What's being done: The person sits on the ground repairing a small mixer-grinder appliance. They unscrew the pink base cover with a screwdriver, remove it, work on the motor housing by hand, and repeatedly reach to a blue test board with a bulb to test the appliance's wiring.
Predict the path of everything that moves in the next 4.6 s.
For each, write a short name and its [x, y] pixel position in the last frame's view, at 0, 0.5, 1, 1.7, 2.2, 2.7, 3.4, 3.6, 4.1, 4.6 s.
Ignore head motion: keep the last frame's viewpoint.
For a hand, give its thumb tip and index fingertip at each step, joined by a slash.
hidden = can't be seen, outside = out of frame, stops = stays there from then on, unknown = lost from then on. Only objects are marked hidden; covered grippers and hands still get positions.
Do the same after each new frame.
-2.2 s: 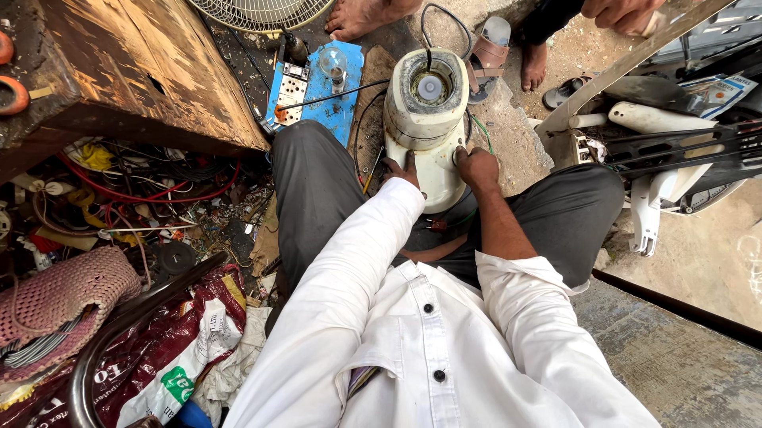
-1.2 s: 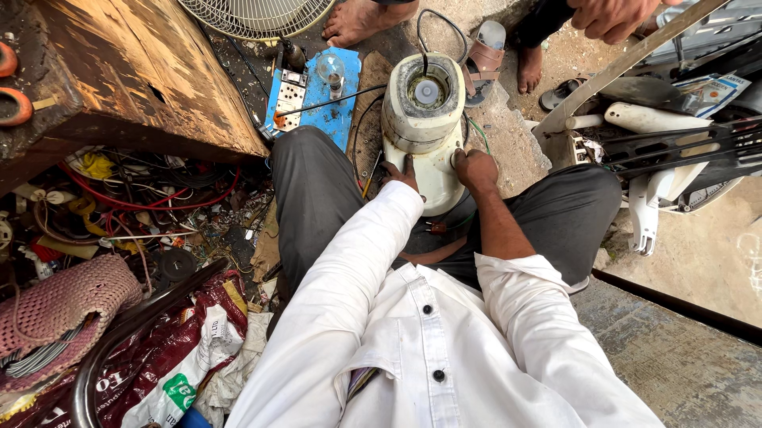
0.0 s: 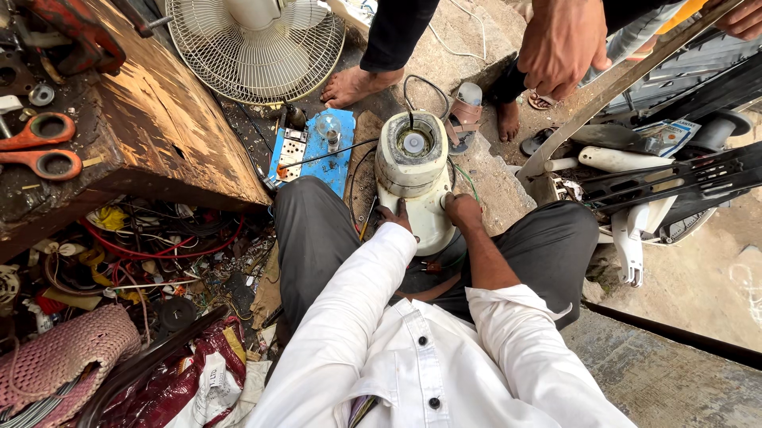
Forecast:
orange plug with black cord: [282, 171] [282, 171] [282, 171] [282, 171] [278, 170] [275, 168] [284, 167] [284, 169] [290, 159] [340, 118]
left hand: [420, 242]/[400, 190] [421, 243]/[401, 190] [423, 242]/[400, 188] [420, 240]/[399, 189] [415, 240]/[403, 204] [287, 170]/[277, 160] [286, 158]/[285, 156] [287, 160]/[288, 162] [296, 158]/[292, 153] [357, 119]/[352, 110]
right hand: [442, 181]/[449, 197] [443, 185]/[450, 198] [439, 187]/[446, 195] [444, 192]/[442, 187] [418, 208]/[413, 190] [400, 233]/[391, 198] stops

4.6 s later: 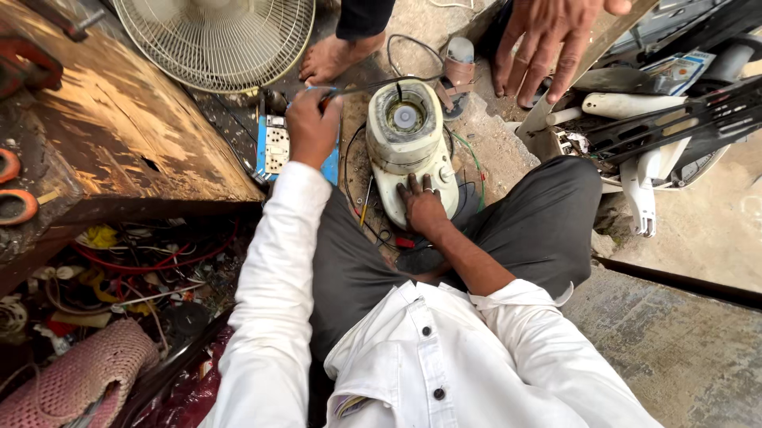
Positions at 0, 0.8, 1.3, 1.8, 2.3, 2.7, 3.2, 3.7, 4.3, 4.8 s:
orange plug with black cord: [324, 97] [413, 233] stops
black power plug: hidden hidden [262, 158] [266, 150] [266, 150] [274, 141] [275, 160] stops
left hand: [342, 97]/[336, 87] [306, 157]/[289, 146] [261, 159]/[256, 155] [272, 154]/[271, 156] [274, 146]/[276, 151] [311, 140]/[289, 123] [202, 161]/[190, 139] [169, 187]/[134, 160] unknown
right hand: [405, 214]/[393, 177] [404, 201]/[413, 183] [401, 213]/[399, 196] [402, 221]/[397, 189] [401, 219]/[398, 190] [408, 213]/[402, 189] [402, 209]/[406, 181] [427, 198]/[435, 175] [471, 150]/[476, 135] [450, 135]/[446, 130]

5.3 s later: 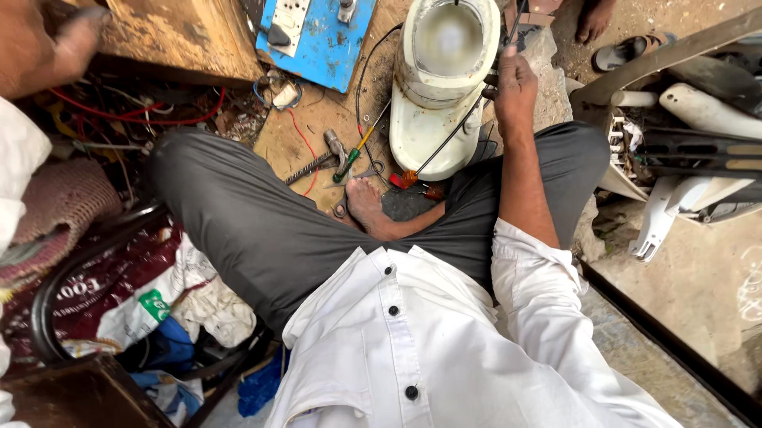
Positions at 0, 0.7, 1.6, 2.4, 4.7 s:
left hand: [106, 54]/[80, 20] [99, 15]/outside [98, 10]/outside [189, 59]/outside [148, 78]/outside
right hand: [509, 45]/[490, 57] [480, 77]/[482, 69] [613, 92]/[533, 35] [694, 105]/outside [666, 86]/[622, 19]

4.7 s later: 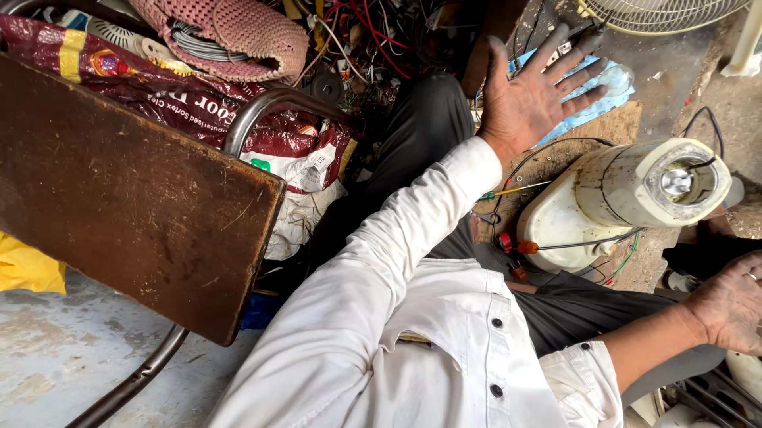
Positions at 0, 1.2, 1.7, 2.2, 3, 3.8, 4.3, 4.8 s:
dark grey rag: hidden hidden [337, 223] [329, 230] [277, 181] [332, 148] [370, 111] [408, 117]
left hand: [488, 42]/[567, 26] [348, 125]/[352, 110] [321, 240]/[317, 219] [332, 238]/[323, 240] [301, 190]/[312, 204] [334, 106]/[349, 118] [366, 152]/[372, 143] [409, 156]/[412, 134]

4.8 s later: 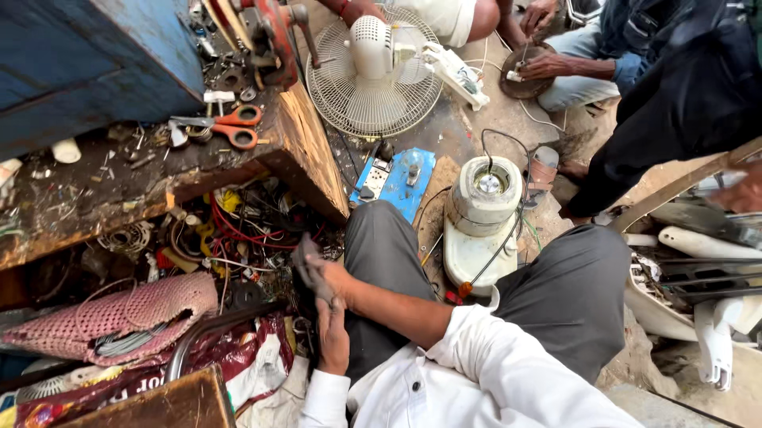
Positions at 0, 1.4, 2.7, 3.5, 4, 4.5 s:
dark grey rag: [310, 273] [292, 273] [291, 237] [290, 276] [308, 270] [311, 286]
left hand: [327, 298]/[322, 282] [298, 252]/[304, 247] [287, 242]/[303, 244] [291, 263]/[298, 257] [289, 279]/[286, 268] [304, 293]/[302, 275]
right hand: [297, 262]/[284, 274] [302, 245]/[286, 250] [293, 265]/[283, 271] [293, 256]/[284, 261] [302, 241]/[289, 255] [292, 263]/[287, 257]

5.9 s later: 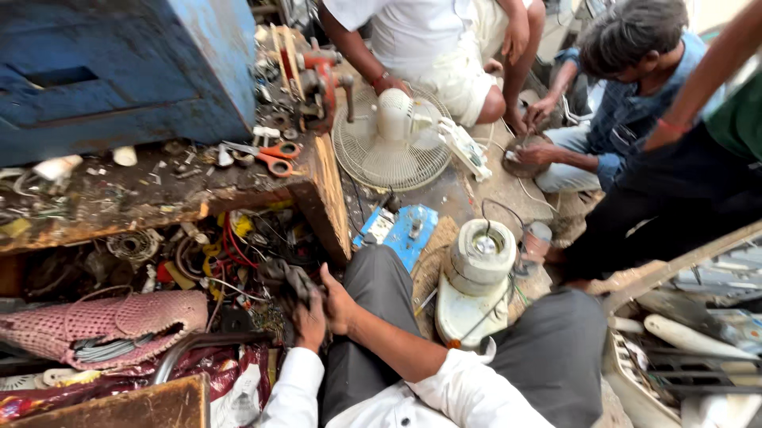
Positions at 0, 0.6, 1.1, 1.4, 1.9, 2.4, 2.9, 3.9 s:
dark grey rag: [292, 288] [301, 311] [316, 290] [315, 294] [310, 300] [308, 311] [303, 339] [299, 320]
left hand: [313, 283]/[303, 273] [268, 275]/[275, 289] [332, 307]/[335, 310] [361, 297]/[335, 283] [304, 294]/[314, 287] [292, 302]/[294, 287] [295, 330]/[297, 315] [291, 310]/[283, 295]
right hand: [322, 260]/[283, 280] [293, 293]/[272, 298] [330, 251]/[300, 257] [321, 277]/[302, 282] [303, 286]/[296, 278] [300, 284]/[295, 286] [290, 295]/[291, 301] [290, 305]/[299, 305]

